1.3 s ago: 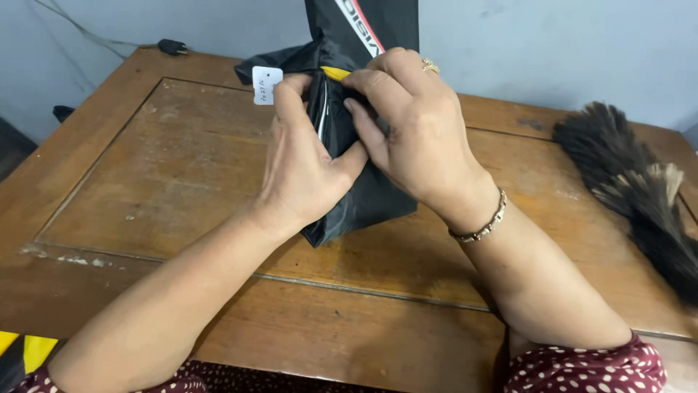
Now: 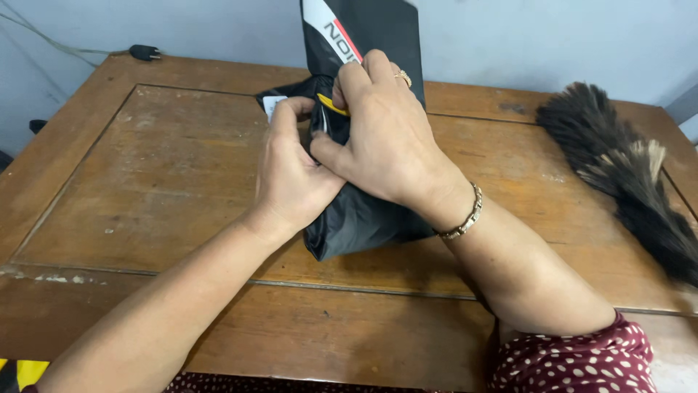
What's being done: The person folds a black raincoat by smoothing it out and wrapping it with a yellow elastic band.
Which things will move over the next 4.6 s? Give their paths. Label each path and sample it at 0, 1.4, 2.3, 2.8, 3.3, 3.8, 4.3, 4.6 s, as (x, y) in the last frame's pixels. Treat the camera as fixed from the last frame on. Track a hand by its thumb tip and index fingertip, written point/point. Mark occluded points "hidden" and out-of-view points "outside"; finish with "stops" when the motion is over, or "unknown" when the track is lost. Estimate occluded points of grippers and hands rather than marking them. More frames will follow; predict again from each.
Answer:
folded black raincoat in a yellow-trimmed pouch: (365, 120) (362, 142) (349, 137) (371, 133) (329, 91) (336, 133) (354, 123) (353, 128)
left hand: (348, 147)/(320, 110) (331, 144)/(331, 137) (336, 156)/(330, 153) (369, 150)/(358, 139) (286, 141)/(278, 80) (317, 206)/(283, 133) (315, 224)/(296, 128) (313, 220)/(303, 150)
right hand: (323, 136)/(346, 109) (338, 139)/(351, 129) (338, 141)/(349, 127) (375, 120)/(372, 98) (374, 128)/(355, 81) (375, 189)/(373, 134) (390, 222)/(393, 182) (391, 222)/(391, 186)

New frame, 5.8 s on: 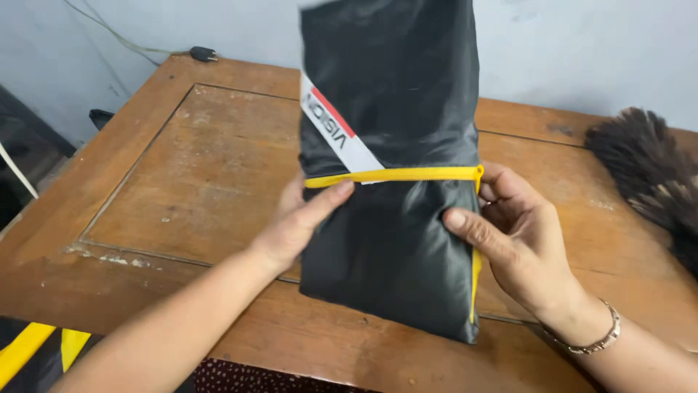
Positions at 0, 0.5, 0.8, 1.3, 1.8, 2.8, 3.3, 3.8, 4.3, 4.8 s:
folded black raincoat in a yellow-trimmed pouch: (390, 169) (395, 179) (415, 231) (396, 217) (393, 213) (455, 201) (514, 169) (509, 173) (461, 149) (413, 163)
left hand: (347, 186)/(346, 160) (349, 196)/(329, 175) (351, 207)/(398, 216) (346, 265)/(364, 187) (374, 234)/(352, 203) (431, 287)/(413, 210) (475, 247)/(470, 190) (473, 239)/(464, 190) (418, 182)/(406, 133) (390, 160)/(366, 165)
right hand: (452, 216)/(447, 173) (447, 266)/(451, 182) (403, 288)/(416, 219) (432, 234)/(444, 206) (423, 214)/(419, 204) (419, 233)/(431, 190) (516, 155)/(517, 145) (494, 165)/(499, 150) (524, 138)/(577, 94) (437, 178)/(456, 152)

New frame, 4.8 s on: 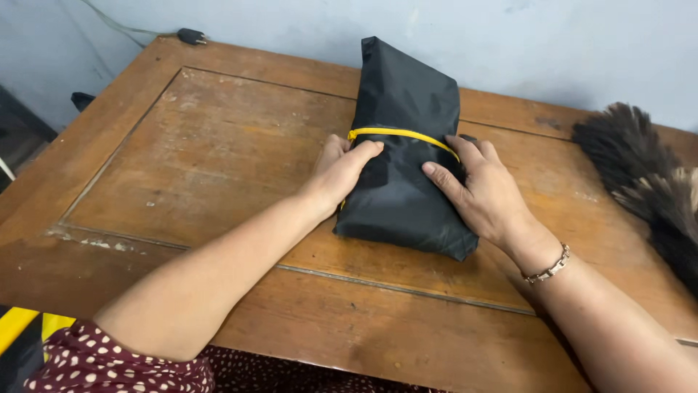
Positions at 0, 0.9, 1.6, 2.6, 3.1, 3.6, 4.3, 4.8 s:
left hand: (381, 147)/(357, 152) (382, 165)/(373, 151) (398, 152)/(378, 133) (396, 160)/(393, 148) (396, 163)/(389, 152) (402, 164)/(376, 154) (414, 165)/(342, 124) (391, 196)/(351, 155)
right hand: (427, 166)/(446, 141) (413, 179)/(422, 147) (412, 177)/(419, 144) (430, 169)/(443, 161) (456, 177)/(453, 159) (461, 175)/(456, 181) (444, 162)/(458, 150) (442, 166)/(450, 159)

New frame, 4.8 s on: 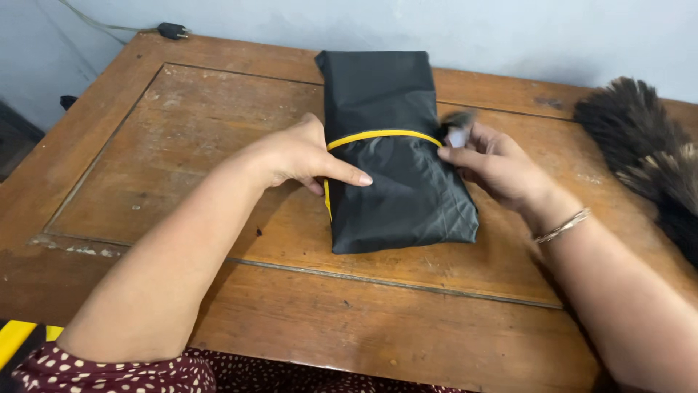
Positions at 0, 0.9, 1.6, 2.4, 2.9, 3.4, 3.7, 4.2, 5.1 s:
folded black raincoat in a yellow-trimmed pouch: (388, 151) (397, 111) (399, 112) (402, 117) (398, 116) (399, 125) (401, 131) (399, 138) (397, 130)
left hand: (379, 187)/(338, 145) (383, 139)/(343, 103) (367, 127)/(339, 126) (366, 127)/(338, 125) (371, 120)/(340, 109) (365, 130)/(332, 131) (376, 134)/(347, 134) (382, 146)/(344, 113) (384, 226)/(364, 121)
right hand: (436, 152)/(443, 144) (439, 151)/(470, 116) (438, 148)/(467, 113) (440, 155)/(460, 131) (435, 153)/(455, 130) (437, 155)/(457, 145) (437, 155)/(458, 154) (441, 145)/(477, 125) (421, 230)/(432, 137)

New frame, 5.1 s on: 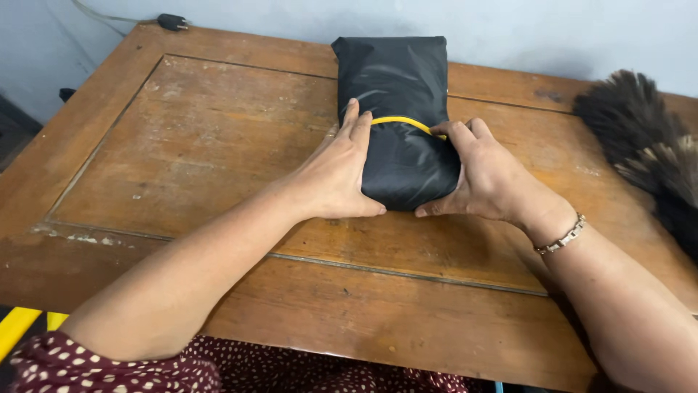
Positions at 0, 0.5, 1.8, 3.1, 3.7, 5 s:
folded black raincoat in a yellow-trimmed pouch: (398, 122) (388, 119) (373, 120) (373, 127) (379, 121) (374, 114)
left hand: (384, 218)/(365, 113) (388, 208)/(336, 115) (370, 166)/(315, 124) (360, 163)/(320, 122) (347, 217)/(338, 135) (360, 176)/(345, 145)
right hand: (422, 222)/(433, 129) (413, 213)/(426, 120) (407, 216)/(427, 131) (345, 258)/(365, 181) (424, 190)/(460, 118) (422, 175)/(418, 132)

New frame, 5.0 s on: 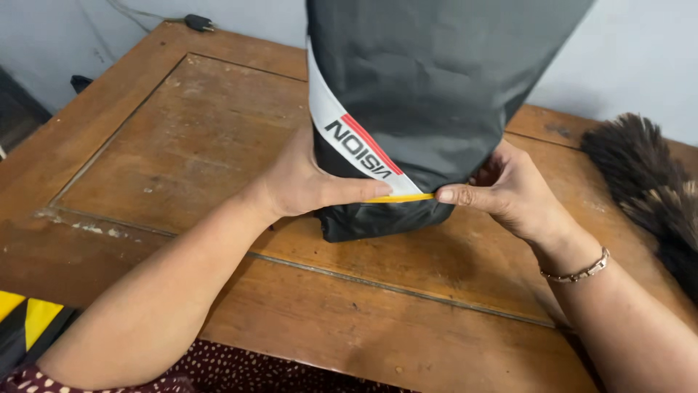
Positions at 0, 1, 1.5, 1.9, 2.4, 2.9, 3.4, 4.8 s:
folded black raincoat in a yellow-trimmed pouch: (404, 131) (421, 138) (426, 153) (431, 176) (448, 178) (455, 175) (467, 169) (403, 158)
left hand: (388, 190)/(375, 158) (392, 180)/(376, 141) (411, 199)/(387, 173) (419, 216)/(394, 198) (427, 233)/(390, 201) (428, 235)/(398, 212) (413, 226)/(399, 199) (398, 188)/(397, 182)
right hand: (443, 195)/(441, 154) (461, 187)/(446, 181) (436, 190)/(439, 162) (434, 191)/(430, 175) (447, 192)/(454, 204) (434, 194)/(452, 198) (423, 225)/(431, 226) (429, 183)/(432, 173)

